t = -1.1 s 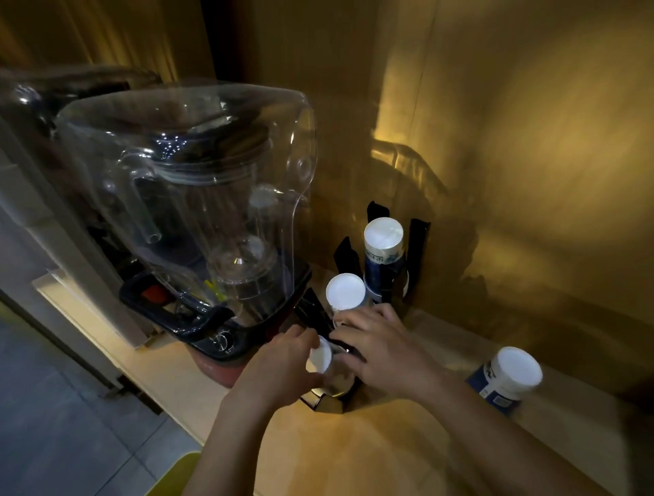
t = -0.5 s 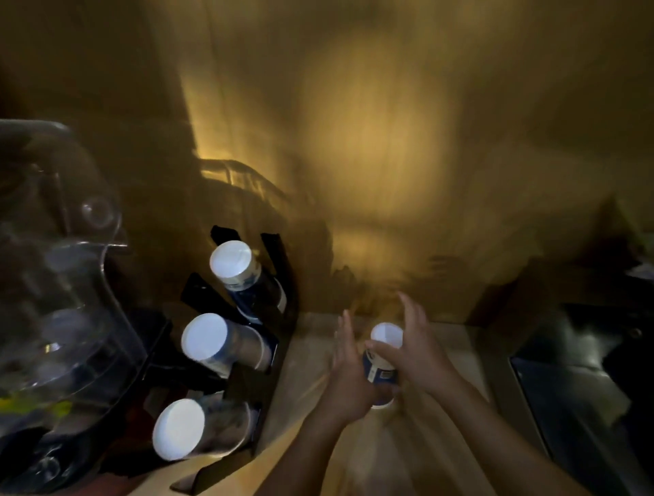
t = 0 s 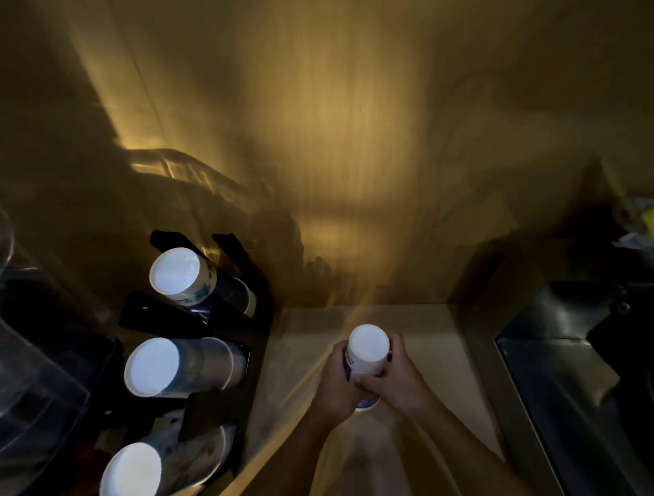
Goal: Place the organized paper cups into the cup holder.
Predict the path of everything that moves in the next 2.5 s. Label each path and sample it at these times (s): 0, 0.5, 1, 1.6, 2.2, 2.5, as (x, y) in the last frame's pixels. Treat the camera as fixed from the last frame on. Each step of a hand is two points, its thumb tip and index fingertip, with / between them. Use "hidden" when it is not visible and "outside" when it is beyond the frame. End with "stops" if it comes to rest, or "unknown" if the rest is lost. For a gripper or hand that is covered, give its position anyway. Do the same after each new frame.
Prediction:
blue and white paper cup stack: (366, 365) (335, 320) (219, 242) (131, 235) (175, 287) (170, 285)
left hand: (381, 378)/(360, 339) (358, 338)/(333, 290) (271, 278)/(221, 204) (180, 266)/(143, 204) (184, 292)/(180, 265) (184, 288)/(182, 267)
right hand: (352, 379)/(372, 337) (321, 337)/(339, 280) (206, 269)/(233, 166) (119, 262)/(125, 131) (180, 283)/(193, 269) (172, 280)/(179, 260)

